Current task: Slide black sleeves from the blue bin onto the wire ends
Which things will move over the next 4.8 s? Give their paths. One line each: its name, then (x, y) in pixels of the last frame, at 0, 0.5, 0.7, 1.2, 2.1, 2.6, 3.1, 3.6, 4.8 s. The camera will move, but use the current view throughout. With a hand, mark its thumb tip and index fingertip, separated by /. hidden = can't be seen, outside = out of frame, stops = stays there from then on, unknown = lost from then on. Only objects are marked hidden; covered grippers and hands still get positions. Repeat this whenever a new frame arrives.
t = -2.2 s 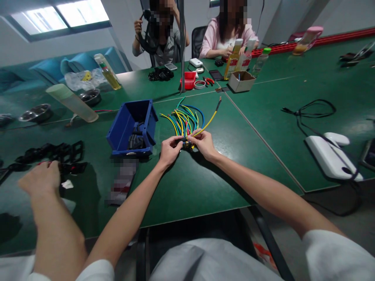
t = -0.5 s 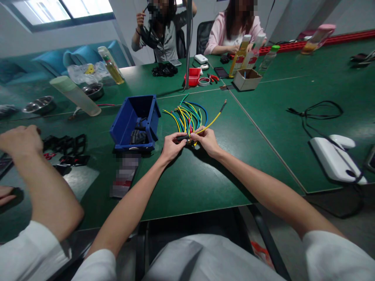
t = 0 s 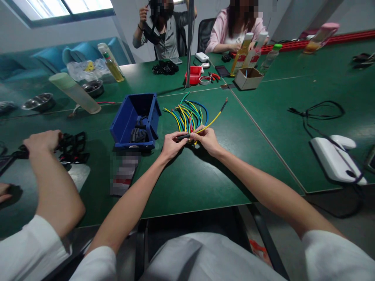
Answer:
yellow wire with ring terminals: (213, 122) (212, 123) (211, 123) (208, 124) (208, 123) (208, 124) stops

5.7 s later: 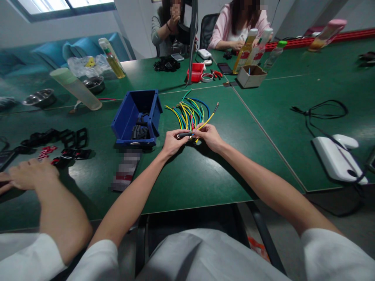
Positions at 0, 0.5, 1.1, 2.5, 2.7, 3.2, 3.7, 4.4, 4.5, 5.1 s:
yellow wire with ring terminals: (207, 122) (207, 122) (207, 121) (209, 119) (211, 118) (210, 115) (210, 113) (230, 118) (235, 118) (238, 122)
black rubber sleeve: (185, 134) (185, 134) (185, 134) (186, 134) (188, 131) (190, 132) (194, 133) (214, 139) (218, 141) (235, 137)
left hand: (191, 138)/(191, 133) (190, 138)/(191, 133) (190, 138)/(190, 133) (192, 137)/(190, 133) (190, 137)/(189, 132) (190, 136)/(190, 134) (188, 139)/(192, 134) (181, 137)/(185, 135) (183, 137)/(184, 135) (183, 140)/(182, 137)
right hand: (192, 132)/(195, 131) (192, 132)/(195, 131) (192, 131)/(195, 130) (192, 133)/(194, 124) (194, 130)/(197, 120) (195, 129)/(198, 119) (198, 129)/(202, 117) (217, 136)/(225, 123) (222, 137)/(230, 124) (236, 136)/(238, 124)

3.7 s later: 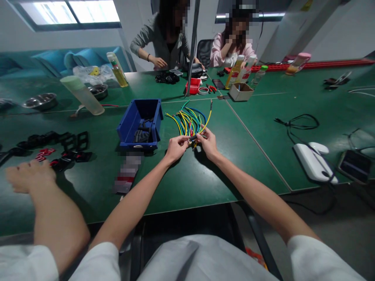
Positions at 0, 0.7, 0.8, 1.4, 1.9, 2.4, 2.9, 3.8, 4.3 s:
yellow wire with ring terminals: (208, 121) (224, 126) (229, 126) (231, 130) (230, 123) (226, 119) stops
black rubber sleeve: (193, 138) (211, 144) (215, 146) (229, 143) (232, 135) hidden hidden (234, 128) (234, 128)
left hand: (188, 143)/(191, 139) (182, 141)/(185, 139) (183, 142)/(184, 140) (184, 144)/(182, 142) (183, 144)/(181, 140) (183, 144)/(182, 140) (184, 144)/(182, 140) (190, 145)/(183, 138) (194, 144)/(183, 136)
right hand: (197, 135)/(200, 124) (213, 141)/(220, 130) (218, 142)/(224, 131) (230, 142)/(231, 132) (232, 135)/(233, 126) (233, 129)/(233, 122) (236, 127)/(234, 122) (216, 129)/(218, 126) (195, 129)/(199, 124)

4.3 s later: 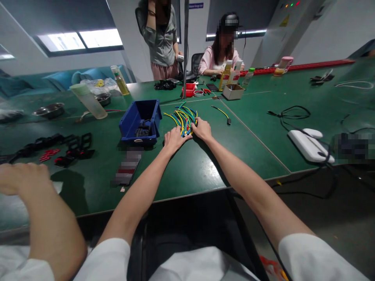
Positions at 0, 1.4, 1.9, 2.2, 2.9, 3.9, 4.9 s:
green-yellow wire with ring terminals: hidden hidden hidden hidden hidden (179, 113) (198, 106)
left hand: (191, 136)/(182, 130) (175, 128)/(178, 127) (173, 127)/(177, 127) (174, 128)/(177, 126) (173, 128)/(175, 125) (176, 127)/(174, 123) (144, 118)/(143, 114)
right hand: (192, 123)/(196, 120) (191, 122)/(194, 118) (192, 122)/(193, 119) (193, 122)/(193, 120) (192, 122)/(192, 121) (179, 126)/(178, 131) (190, 118)/(190, 126)

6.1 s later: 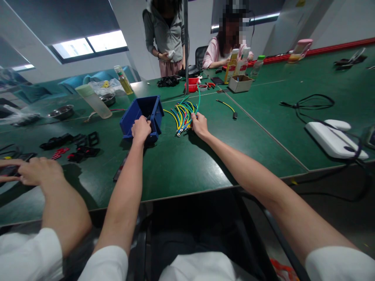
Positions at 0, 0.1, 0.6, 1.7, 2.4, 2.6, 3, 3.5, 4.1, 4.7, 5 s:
green-yellow wire with ring terminals: (199, 98) (199, 98) (202, 97) (203, 99) (209, 104) (210, 103) (210, 103) (208, 104) (206, 105) stops
black rubber sleeve: (148, 119) (148, 119) (137, 113) hidden (178, 130) stops
left hand: (149, 123)/(147, 122) (148, 121)/(147, 122) (139, 113)/(142, 111) (180, 129)/(183, 128) (178, 129)/(180, 127) (180, 130)/(181, 127) (181, 130)/(181, 127) (182, 130)/(182, 128) (182, 130)/(183, 128) stops
right hand: (192, 113)/(193, 120) (192, 113)/(193, 120) (194, 112)/(195, 120) (193, 112)/(193, 118) (190, 117)/(193, 120) (190, 118)/(193, 120) (189, 118)/(193, 120) (188, 119)/(192, 120) stops

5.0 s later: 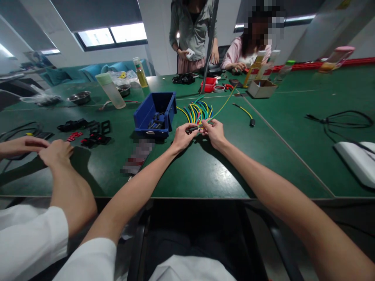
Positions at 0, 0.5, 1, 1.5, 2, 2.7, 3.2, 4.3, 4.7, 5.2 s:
green-yellow wire with ring terminals: (223, 106) (223, 106) (223, 107) (223, 107) (223, 106) (220, 105) (220, 110) (213, 107) (204, 107) (209, 114)
black rubber sleeve: (193, 129) (193, 129) (193, 130) (193, 129) (194, 130) (195, 129) (201, 128) stops
right hand: (201, 120)/(205, 123) (201, 121)/(203, 123) (201, 121)/(202, 123) (200, 122)/(202, 124) (199, 122)/(201, 125) (201, 121)/(202, 124) (204, 116)/(208, 123) (201, 119)/(202, 124) (199, 124)/(198, 123) (204, 127)/(206, 120)

